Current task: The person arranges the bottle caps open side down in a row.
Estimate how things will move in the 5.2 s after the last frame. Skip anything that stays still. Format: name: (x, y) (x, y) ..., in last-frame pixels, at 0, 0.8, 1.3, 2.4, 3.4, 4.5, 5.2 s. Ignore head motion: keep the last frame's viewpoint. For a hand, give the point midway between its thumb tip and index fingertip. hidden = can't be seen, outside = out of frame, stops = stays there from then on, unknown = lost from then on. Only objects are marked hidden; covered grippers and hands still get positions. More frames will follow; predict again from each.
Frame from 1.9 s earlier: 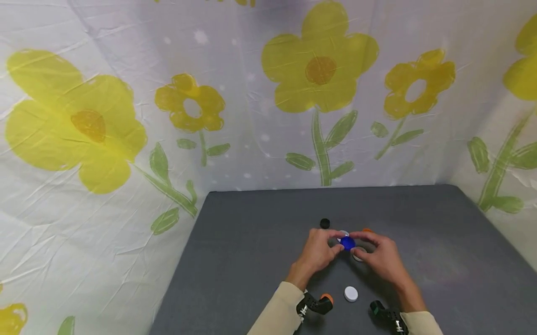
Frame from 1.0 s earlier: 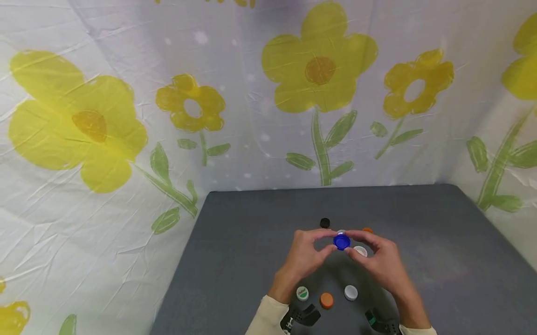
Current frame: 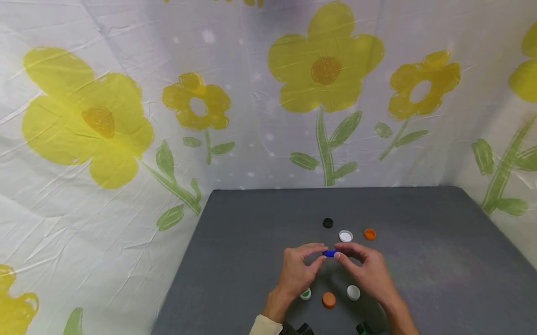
large blue bottle cap: (331, 253) (324, 251) (325, 249) (285, 256) (283, 266) stops
left hand: (322, 252) (314, 250) (313, 245) (278, 255) (276, 264) (301, 232) (332, 230)
right hand: (328, 248) (323, 251) (323, 250) (283, 256) (281, 262) (307, 233) (341, 224)

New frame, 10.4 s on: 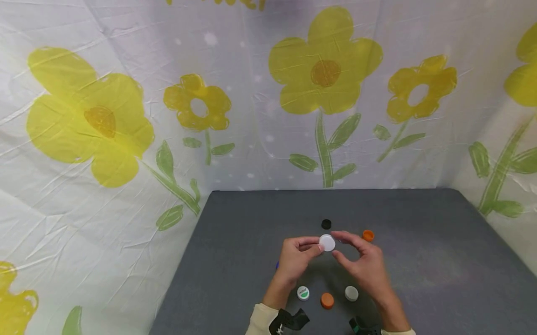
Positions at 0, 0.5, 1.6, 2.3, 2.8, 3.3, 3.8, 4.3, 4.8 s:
wide white bottle cap: (327, 243) (326, 245) (312, 246) (304, 261) (303, 266) (303, 268) stops
left hand: (318, 244) (317, 245) (304, 245) (297, 258) (296, 263) (295, 265) (308, 240) (328, 228) (334, 234)
right hand: (328, 242) (324, 244) (310, 247) (301, 259) (302, 267) (303, 271) (319, 243) (339, 229) (343, 233)

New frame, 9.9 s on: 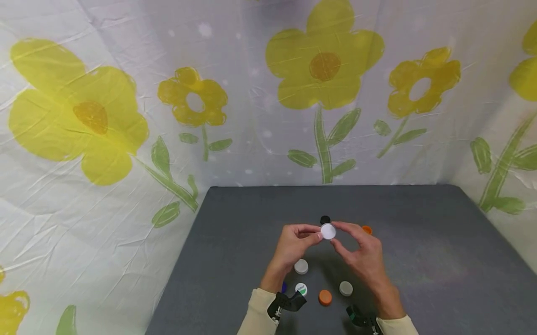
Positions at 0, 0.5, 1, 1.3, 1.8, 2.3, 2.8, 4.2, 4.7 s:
translucent white bottle cap: (328, 232) (330, 233) (326, 250) (323, 259) (322, 268) stops
left hand: (317, 232) (320, 232) (318, 249) (315, 258) (314, 266) (314, 265) (314, 246) (317, 211) (318, 216)
right hand: (327, 232) (329, 234) (324, 250) (321, 258) (320, 267) (321, 268) (324, 250) (326, 209) (323, 216)

